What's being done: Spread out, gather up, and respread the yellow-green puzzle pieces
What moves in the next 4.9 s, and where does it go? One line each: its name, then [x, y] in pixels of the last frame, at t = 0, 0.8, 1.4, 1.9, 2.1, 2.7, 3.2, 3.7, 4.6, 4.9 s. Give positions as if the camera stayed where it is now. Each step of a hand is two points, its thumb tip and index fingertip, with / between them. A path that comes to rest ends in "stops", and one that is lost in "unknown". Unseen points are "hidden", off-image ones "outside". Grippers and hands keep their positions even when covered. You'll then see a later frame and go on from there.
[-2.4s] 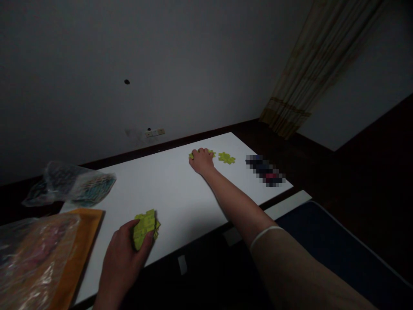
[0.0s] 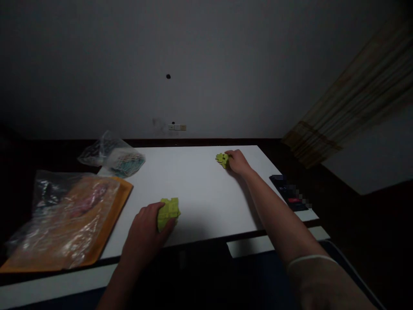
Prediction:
stack of yellow-green puzzle pieces: [168, 213] [172, 211] [185, 197] [186, 196] [186, 197] [182, 197] stops
yellow-green puzzle piece: hidden hidden hidden [207, 190] [219, 192] [216, 194] stops
yellow-green puzzle piece: hidden hidden hidden hidden hidden [195, 197] [202, 202] [210, 206] stops
left hand: [172, 217]/[165, 206] [175, 220]/[169, 206] [188, 208]/[182, 183] [188, 201]/[187, 188] [188, 201]/[187, 188] [187, 203]/[187, 189] [190, 205]/[188, 191] [189, 202]/[186, 194] [188, 204]/[186, 194] [190, 207]/[186, 190]
right hand: [229, 157]/[226, 152] [218, 161]/[220, 154] [186, 205]/[190, 191] [208, 191]/[213, 179] [220, 194]/[221, 185] [201, 197]/[199, 186] [194, 198]/[194, 191] [204, 177]/[205, 179] unknown

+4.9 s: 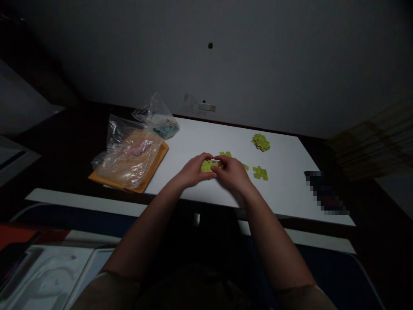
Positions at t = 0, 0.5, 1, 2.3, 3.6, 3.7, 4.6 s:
stack of yellow-green puzzle pieces: [209, 167] [211, 172] [213, 174] [211, 176] [212, 174] stops
yellow-green puzzle piece: hidden hidden [233, 163] hidden [253, 184] stops
yellow-green puzzle piece: hidden hidden hidden [212, 147] [204, 151] stops
left hand: [216, 175]/[214, 160] [214, 166]/[214, 167] [211, 170]/[215, 168] [215, 175]/[214, 169] [215, 181]/[214, 171] [216, 180]/[214, 172] [217, 186]/[216, 161]
right hand: [214, 166]/[212, 159] [218, 171]/[218, 167] [234, 166]/[237, 165] [215, 149]/[217, 146] [251, 155]/[251, 152] [245, 156]/[246, 153] [219, 161]/[216, 160]

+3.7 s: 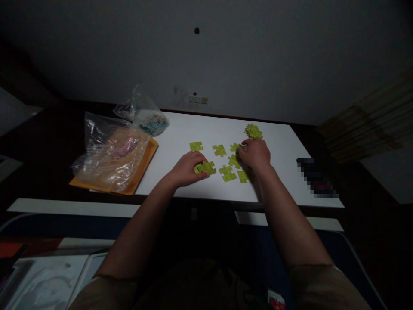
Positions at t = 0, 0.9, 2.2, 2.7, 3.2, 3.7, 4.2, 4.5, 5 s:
stack of yellow-green puzzle pieces: [205, 168] [204, 167] [203, 168] [202, 168] [199, 170] [199, 170] [207, 175] [207, 176] [206, 179]
yellow-green puzzle piece: hidden hidden hidden hidden hidden [209, 161] [266, 182] stops
yellow-green puzzle piece: hidden hidden hidden hidden hidden hidden hidden [193, 159] [182, 149]
left hand: [209, 176]/[207, 167] [211, 181]/[209, 156] [209, 176]/[206, 149] [210, 169]/[206, 159] [176, 155]/[175, 154] [189, 166]/[189, 158] [207, 177]/[201, 171] [190, 156]/[188, 162] [181, 147]/[177, 143]
right hand: [238, 148]/[239, 146] [212, 156]/[209, 155] [215, 139]/[215, 138] [221, 180]/[214, 177] [211, 173]/[210, 168] [215, 165]/[214, 162] [274, 182]/[270, 178] [256, 179]/[252, 175] [206, 187]/[205, 173]

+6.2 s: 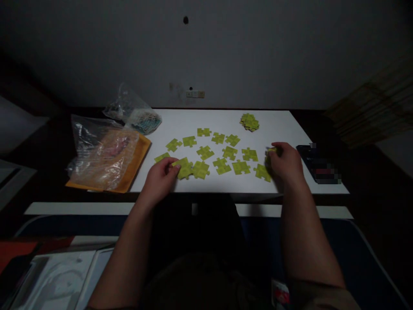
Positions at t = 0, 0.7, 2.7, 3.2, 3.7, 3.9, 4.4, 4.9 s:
yellow-green puzzle piece: [189, 141] [189, 141] [189, 141] [189, 141] [189, 141] [189, 141] [189, 141] [197, 138]
yellow-green puzzle piece: [263, 172] [263, 172] hidden [259, 152] [258, 156] [257, 154] hidden hidden
yellow-green puzzle piece: [174, 145] [174, 145] [174, 145] [183, 139] stops
yellow-green puzzle piece: [270, 156] [262, 149] stops
yellow-green puzzle piece: [182, 165] [184, 174] hidden [197, 163] [198, 171] [197, 172] [179, 164] [164, 176]
yellow-green puzzle piece: hidden [197, 170] [213, 167] stops
left hand: [181, 166]/[181, 164] [177, 173]/[181, 167] [214, 161]/[207, 142] [189, 152]/[179, 139] [198, 178]/[197, 167] [196, 180]/[196, 172] [175, 165]/[174, 159] [154, 176]/[158, 170]
right hand: [270, 152]/[269, 147] [199, 175]/[193, 163] unknown

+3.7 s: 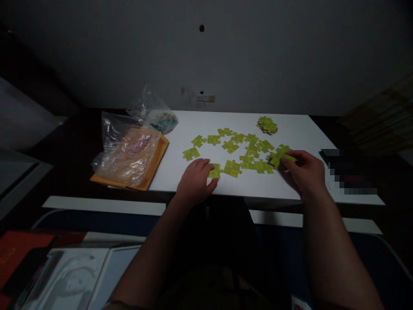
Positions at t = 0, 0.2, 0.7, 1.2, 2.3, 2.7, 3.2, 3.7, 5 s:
yellow-green puzzle piece: [214, 139] [214, 139] [214, 139] [214, 139] [185, 158] hidden hidden hidden hidden
yellow-green puzzle piece: [214, 171] [214, 172] [197, 164] [180, 175] [176, 175] [175, 170] [183, 171] [183, 173] [203, 168]
yellow-green puzzle piece: hidden hidden [208, 169] [213, 172] [213, 172] [213, 172] [213, 172] [207, 167] [216, 175]
left hand: [216, 179]/[215, 168] [214, 181]/[214, 172] [196, 164]/[193, 158] [173, 174]/[176, 169] [179, 181]/[169, 164] [181, 177]/[172, 158] [187, 177]/[183, 170] [184, 179]/[178, 164] [202, 178]/[197, 151]
right hand: [280, 158]/[283, 154] [280, 157]/[286, 154] [206, 155]/[207, 158] [216, 140]/[212, 134] [183, 158]/[179, 147] [179, 166]/[182, 164] [229, 176]/[226, 166] [211, 165]/[208, 152] [234, 172]/[226, 156]

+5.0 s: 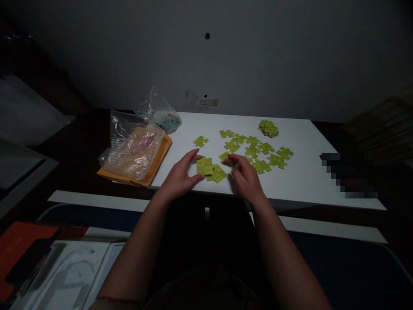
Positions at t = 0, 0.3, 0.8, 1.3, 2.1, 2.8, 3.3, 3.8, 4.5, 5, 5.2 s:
yellow-green puzzle piece: [204, 166] [190, 169] [187, 166] [177, 177] [192, 167] [192, 167] [190, 166] [190, 167] [188, 172] stops
yellow-green puzzle piece: [216, 174] [212, 171] [214, 173] [190, 168] [210, 178] stops
yellow-green puzzle piece: hidden hidden hidden [210, 170] [226, 177] [229, 179] stops
yellow-green puzzle piece: hidden [217, 171] [249, 181] [252, 183] [252, 183] [252, 183] [268, 179] [268, 179] [269, 180] [265, 181] [264, 180]
left hand: [202, 176]/[199, 150] [190, 178]/[191, 157] [219, 180]/[219, 160] [180, 184]/[176, 164] [215, 185]/[211, 176] [234, 198]/[232, 179] [207, 190]/[205, 172] [204, 188]/[204, 175] [208, 181]/[212, 170] [191, 181]/[186, 160] [191, 183]/[187, 160]
right hand: [234, 171]/[227, 156] [216, 180]/[219, 165] [251, 189]/[251, 181] [205, 191]/[206, 176] [236, 193]/[234, 182] [247, 196]/[241, 184] [263, 196]/[262, 185] [253, 198]/[250, 187] [263, 195]/[269, 182] [268, 190]/[270, 184] [266, 188]/[270, 182]

